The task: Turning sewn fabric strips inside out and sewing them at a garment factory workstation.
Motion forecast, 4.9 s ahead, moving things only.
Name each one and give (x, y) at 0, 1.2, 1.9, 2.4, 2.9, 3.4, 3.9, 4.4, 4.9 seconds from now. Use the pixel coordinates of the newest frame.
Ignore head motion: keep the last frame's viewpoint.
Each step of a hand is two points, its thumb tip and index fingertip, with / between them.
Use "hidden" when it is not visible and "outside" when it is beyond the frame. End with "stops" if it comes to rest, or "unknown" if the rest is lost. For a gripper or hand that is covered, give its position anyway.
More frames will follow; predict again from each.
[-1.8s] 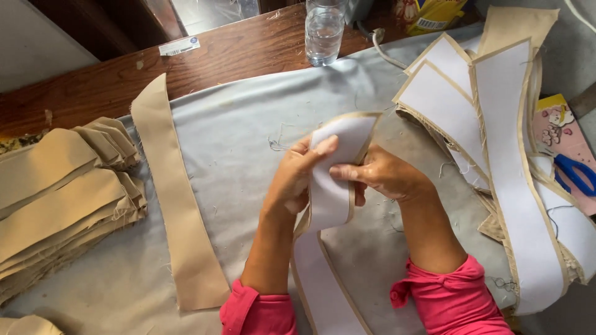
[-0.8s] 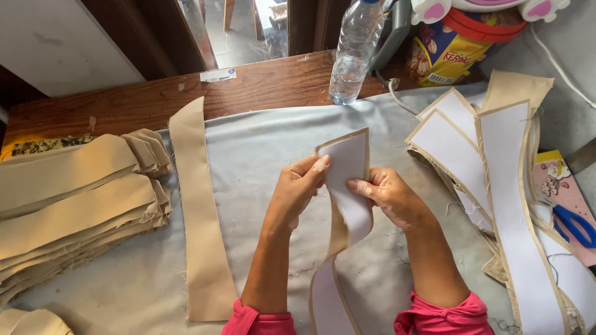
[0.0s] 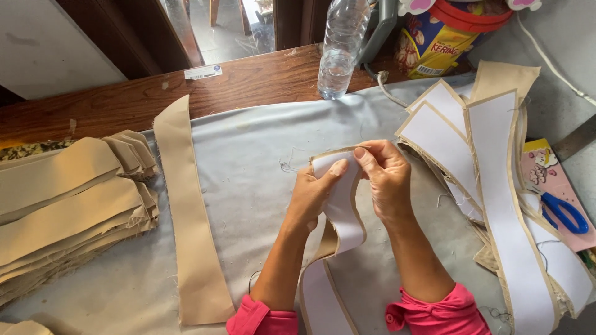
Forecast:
beige fabric collar strip with white interfacing: (328, 249) (342, 247) (354, 242) (346, 245) (347, 247) (363, 246) (366, 246) (360, 246) (365, 246)
left hand: (348, 159)/(348, 164) (325, 164)/(337, 162) (346, 180)/(341, 171) (314, 163)/(307, 160) (327, 167)/(322, 158) (326, 168)/(313, 149) (329, 166)/(318, 160) (328, 158)/(322, 153) (344, 177)/(333, 172)
right hand: (361, 150)/(361, 148) (347, 179)/(335, 174) (362, 161)/(358, 160) (320, 177)/(319, 182) (315, 190)/(317, 191) (348, 174)/(343, 167) (339, 180)/(334, 175) (335, 184)/(331, 166) (352, 173)/(345, 167)

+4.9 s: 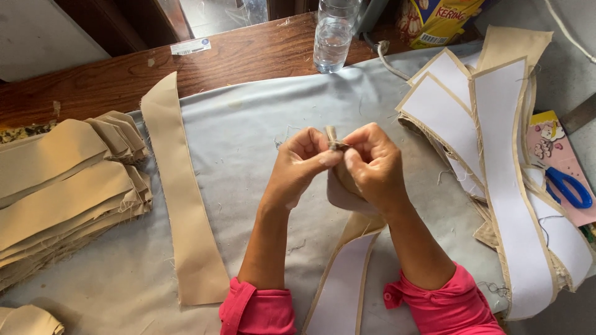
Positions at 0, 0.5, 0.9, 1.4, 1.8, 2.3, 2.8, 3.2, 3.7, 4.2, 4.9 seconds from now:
beige fabric collar strip with white interfacing: (363, 226) (363, 217) (356, 220) (366, 215) (340, 214) (323, 218) (329, 220) (339, 227) (310, 202) (369, 121) (340, 194)
left hand: (341, 156)/(330, 151) (310, 134)/(304, 126) (317, 133)/(318, 126) (336, 153)/(329, 133) (312, 130)/(321, 123) (293, 127)/(300, 120) (313, 134)/(314, 133) (317, 133)/(319, 131) (198, 129)/(215, 123) (282, 118)/(320, 114) (222, 124)/(289, 99)
right hand: (349, 152)/(342, 146) (342, 143)/(360, 118) (339, 141)/(340, 144) (379, 122)/(375, 123) (370, 129)/(356, 120) (367, 139)/(355, 142) (397, 125)/(401, 133) (419, 113)/(414, 122) (325, 218)/(314, 210) (385, 159)/(372, 141) (366, 149)/(361, 162)

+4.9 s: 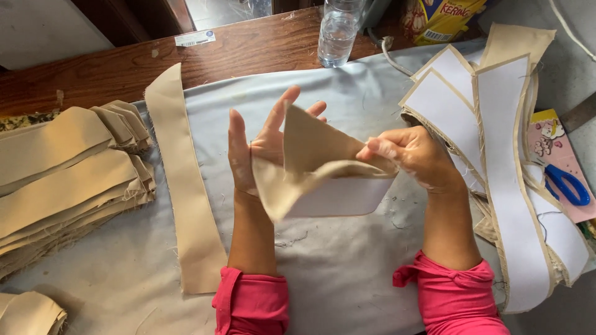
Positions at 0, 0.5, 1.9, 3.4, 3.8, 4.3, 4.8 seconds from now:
beige fabric collar strip with white interfacing: (345, 186) (366, 173) (348, 197) (358, 213) (357, 213) (367, 208) (381, 208)
left hand: (231, 113)/(297, 90) (315, 143)/(318, 116) (289, 117)/(292, 107) (326, 133)/(330, 102) (329, 141)/(346, 109) (344, 149)/(355, 129) (354, 138)/(362, 142)
right hand: (370, 141)/(365, 155) (380, 126)/(372, 116) (327, 175)/(315, 170) (361, 133)/(350, 124) (346, 138)/(339, 123) (378, 119)/(371, 115) (380, 113)/(375, 113)

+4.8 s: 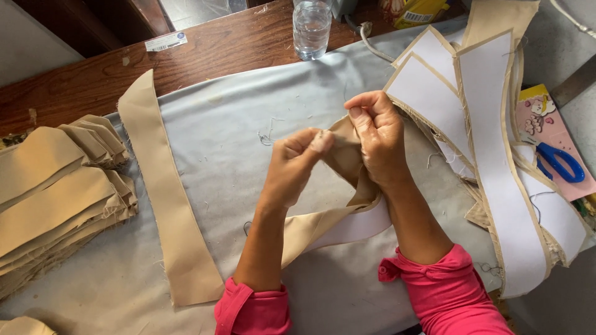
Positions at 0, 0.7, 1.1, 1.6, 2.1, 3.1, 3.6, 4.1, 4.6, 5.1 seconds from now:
beige fabric collar strip with white interfacing: (363, 205) (363, 201) (369, 205) (365, 204) (363, 210) (363, 221) (359, 212) (358, 211) (343, 216) (342, 219)
left hand: (329, 134)/(339, 137) (336, 137)/(351, 134) (347, 147)/(348, 138) (341, 137)/(343, 133) (351, 155)/(356, 149) (345, 174)/(349, 154) (315, 134)/(315, 121) (322, 157)/(332, 147) (322, 144)/(319, 147) (316, 129)/(316, 131)
right hand: (355, 105)/(350, 106) (369, 99)/(367, 97) (363, 101)/(360, 100) (369, 101)/(366, 99) (353, 111)/(350, 109) (325, 149)/(316, 144) (325, 139)/(316, 135) (319, 149)/(317, 155) (349, 113)/(332, 104) (343, 118)/(339, 120)

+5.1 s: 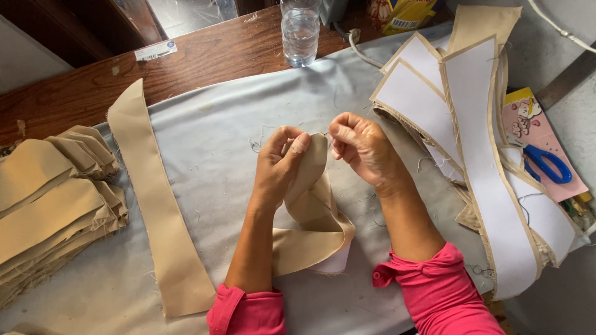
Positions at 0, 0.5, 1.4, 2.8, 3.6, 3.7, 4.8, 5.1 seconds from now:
beige fabric collar strip with white interfacing: (333, 225) (335, 226) (335, 226) (286, 159) (260, 102) (260, 105) (290, 160) (289, 167)
left hand: (305, 137)/(305, 138) (315, 152)/(310, 143) (329, 159)/(326, 160) (163, 115)/(195, 114) (265, 122)/(302, 143) (294, 122)/(308, 129) (299, 130)/(290, 136) (284, 124)/(283, 128)
right hand: (332, 125)/(328, 127) (346, 128)/(338, 135) (372, 103)/(367, 115) (350, 112)/(338, 141) (314, 137)/(309, 143) (318, 134)/(312, 142) (290, 158)/(287, 170) (296, 158)/(291, 167)

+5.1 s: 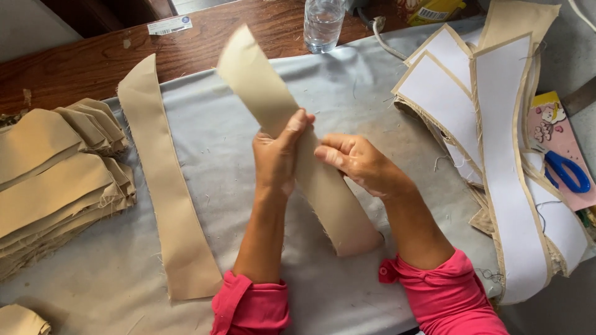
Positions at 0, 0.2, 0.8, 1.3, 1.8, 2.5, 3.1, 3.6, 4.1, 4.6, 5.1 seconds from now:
beige fabric collar strip with white interfacing: (305, 156) (303, 164) (294, 185) (295, 214) (305, 231) (303, 235) (304, 236) (323, 181) (199, 151) (142, 157) (168, 178)
left hand: (304, 112)/(301, 116) (300, 108)/(294, 106) (246, 98)/(240, 102) (275, 109)/(271, 103) (336, 140)/(332, 128) (337, 137)/(334, 128) (341, 144)/(336, 139) (352, 167)/(352, 165) (160, 108)/(175, 104) (94, 79)/(102, 83) (166, 108)/(132, 80)
right hand: (314, 148)/(308, 157) (316, 162)/(308, 169) (307, 203)/(321, 213) (314, 154)/(301, 147) (337, 118)/(331, 107) (349, 124)/(343, 122) (341, 122)/(340, 125) (408, 82)/(409, 72) (292, 227)/(301, 231) (261, 318)/(270, 312) (319, 179)/(306, 180)

